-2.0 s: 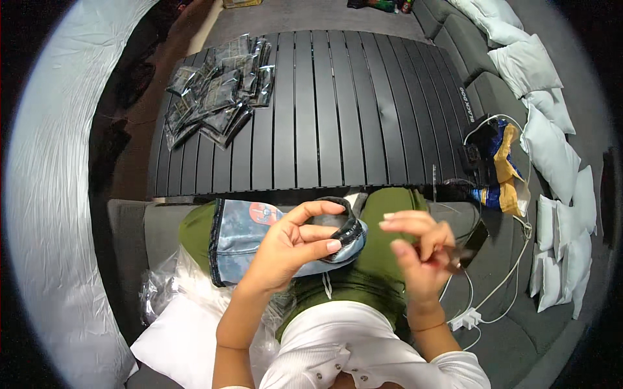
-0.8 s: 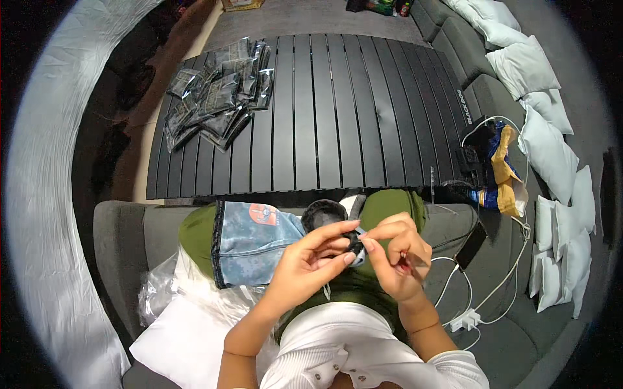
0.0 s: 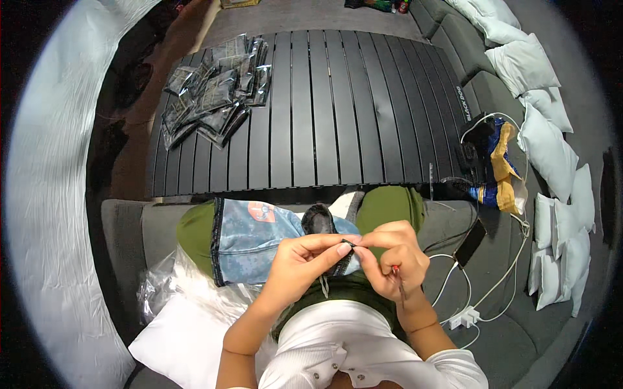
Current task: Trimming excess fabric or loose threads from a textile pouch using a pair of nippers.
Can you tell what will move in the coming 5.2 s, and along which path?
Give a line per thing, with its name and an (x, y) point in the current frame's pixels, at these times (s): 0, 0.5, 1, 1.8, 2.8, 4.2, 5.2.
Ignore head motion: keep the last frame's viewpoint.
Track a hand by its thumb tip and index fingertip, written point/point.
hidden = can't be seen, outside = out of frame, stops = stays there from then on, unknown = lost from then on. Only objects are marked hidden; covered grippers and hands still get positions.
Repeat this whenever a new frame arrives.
blue fabric pouch with black trim: (286, 242) (284, 242) (286, 242) (295, 239) (294, 240) (299, 240) (301, 239)
red-handled thread nippers: (398, 278) (413, 256) (390, 246) (401, 228) (373, 257) (374, 258) (386, 258)
left hand: (345, 249)/(353, 240) (338, 242)/(348, 241) (340, 242)/(344, 238) (340, 260)/(349, 266) (345, 265)/(359, 249) (354, 269)/(370, 250) (352, 269)/(368, 246)
right hand: (362, 247)/(390, 264) (385, 267)/(403, 253) (360, 243)/(365, 238) (397, 237)/(390, 241) (368, 262)/(374, 267) (365, 267)/(374, 265) (379, 269)/(387, 263)

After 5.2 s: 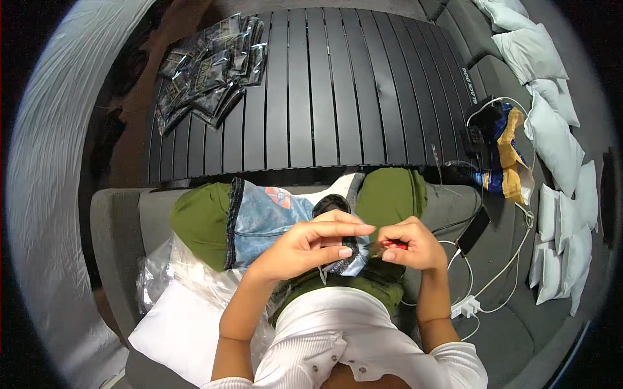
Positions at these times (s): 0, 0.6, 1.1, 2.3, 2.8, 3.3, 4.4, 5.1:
red-handled thread nippers: (386, 246) (383, 250) (383, 251) (388, 245) (388, 240) (384, 244) (375, 238) (379, 238)
left hand: (349, 258)/(366, 233) (352, 261)/(370, 236) (352, 262)/(370, 235) (348, 255)/(359, 244) (350, 261)/(363, 249) (351, 259)/(365, 239) (347, 251)/(360, 219) (345, 230)/(343, 203)
right hand: (379, 258)/(387, 251) (375, 264)/(387, 254) (376, 265)/(388, 253) (386, 258)/(385, 250) (391, 244)/(390, 244) (375, 257)/(383, 251) (378, 242)/(381, 248) (367, 250)/(383, 230)

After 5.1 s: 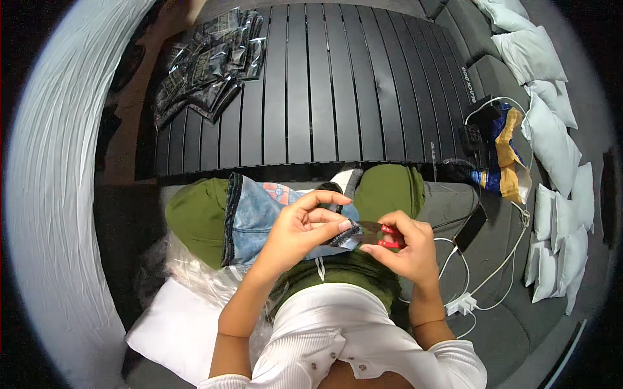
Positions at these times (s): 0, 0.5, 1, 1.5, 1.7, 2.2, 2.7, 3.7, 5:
red-handled thread nippers: (380, 235) (380, 246) (377, 249) (373, 249) (376, 249) (379, 249) (378, 248) (378, 250) (371, 253)
left hand: (345, 226)/(344, 200) (347, 234)/(352, 213) (346, 243)/(352, 221) (345, 241)/(348, 224) (347, 242)/(349, 226) (348, 241)/(349, 223) (351, 242)/(351, 224) (351, 242)/(349, 217) (349, 244)/(345, 222)
right hand: (367, 247)/(384, 227) (370, 262)/(387, 244) (369, 266)/(387, 248) (368, 264)/(384, 247) (371, 263)/(386, 245) (372, 266)/(387, 244) (372, 262)/(387, 245) (369, 265)/(393, 248) (360, 271)/(382, 251)

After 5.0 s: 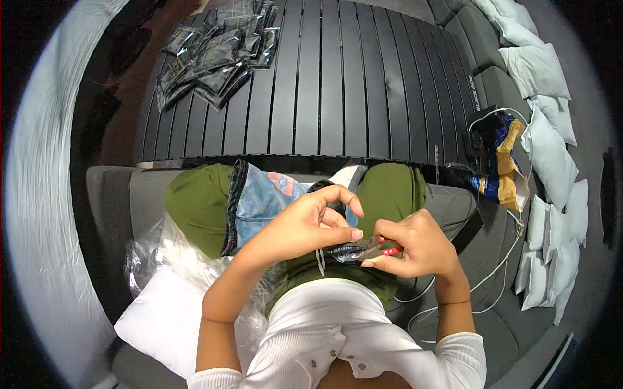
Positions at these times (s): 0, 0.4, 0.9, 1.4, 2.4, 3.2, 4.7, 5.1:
blue fabric pouch with black trim: (289, 214) (289, 215) (287, 216) (289, 213) (290, 217) (298, 216) (316, 215) (314, 214)
red-handled thread nippers: (379, 247) (378, 249) (387, 247) (382, 237) (414, 194) (384, 208) (401, 228) (394, 238)
left hand: (359, 237)/(356, 215) (358, 238)/(354, 216) (359, 238)/(352, 216) (355, 224)/(351, 205) (343, 213)/(341, 203) (346, 213)/(346, 208) (343, 234)/(351, 228) (350, 228)/(351, 228)
right hand: (368, 264)/(389, 246) (368, 265)/(395, 250) (376, 262)/(404, 248) (365, 241)/(378, 235) (398, 188)/(414, 163) (362, 206)/(369, 202) (371, 242)/(400, 241) (372, 248)/(401, 243)

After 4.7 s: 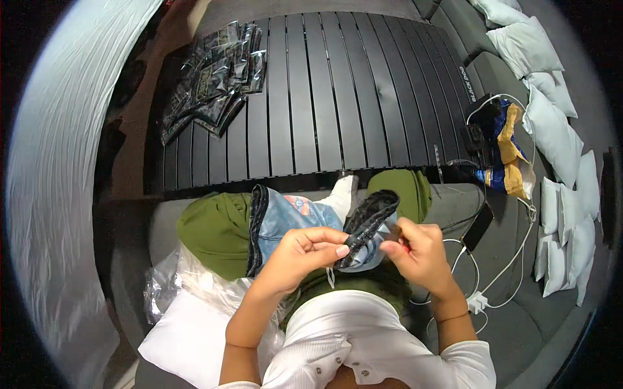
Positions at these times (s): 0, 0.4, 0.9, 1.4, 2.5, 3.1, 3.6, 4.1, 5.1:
red-handled thread nippers: (400, 236) (394, 247) (379, 248) (376, 248) (371, 244) (389, 242) (382, 249) (379, 253) (380, 254)
left hand: (343, 249)/(351, 242) (348, 243)/(351, 242) (344, 239)/(345, 222) (347, 234)/(341, 216) (343, 233)/(340, 204) (335, 224)/(334, 206) (339, 234)/(340, 212) (341, 237)/(342, 213) (346, 242)/(345, 215)
right hand: (371, 254)/(401, 249) (372, 260)/(402, 251) (359, 261)/(389, 256) (362, 254)/(392, 253) (357, 251)/(388, 250) (374, 248)/(401, 246) (365, 265)/(398, 247) (362, 272)/(396, 251) (365, 273)/(400, 253)

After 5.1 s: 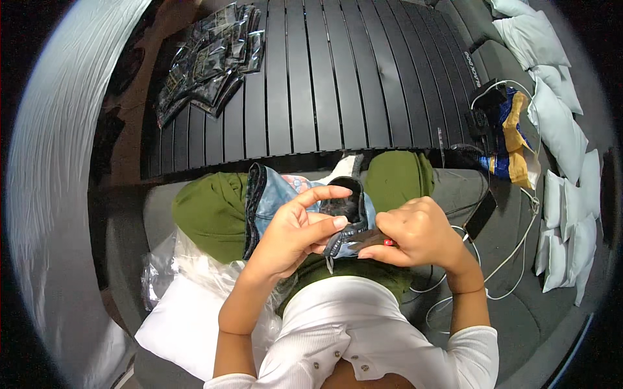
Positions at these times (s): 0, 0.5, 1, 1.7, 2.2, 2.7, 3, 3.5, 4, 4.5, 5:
red-handled thread nippers: (381, 237) (386, 237) (385, 234) (391, 200) (387, 235) (359, 248) (367, 250) (373, 250) (379, 249) (393, 213) (397, 208)
left hand: (344, 223)/(344, 195) (343, 221)/(343, 193) (345, 218)/(344, 191) (354, 240)/(353, 198) (349, 244)/(342, 183) (347, 232)/(340, 173) (348, 232)/(347, 177) (346, 226)/(348, 183) (348, 222)/(338, 215) (356, 236)/(349, 228) (342, 228)/(338, 221)
right hand: (364, 257)/(402, 237) (369, 255)/(406, 235) (368, 249)/(404, 234) (367, 223)/(366, 209) (368, 237)/(365, 225) (364, 237)/(366, 221) (369, 235)/(369, 218) (369, 229)/(372, 218) (367, 228)/(373, 218) (374, 230)/(359, 184) (368, 223)/(366, 204)

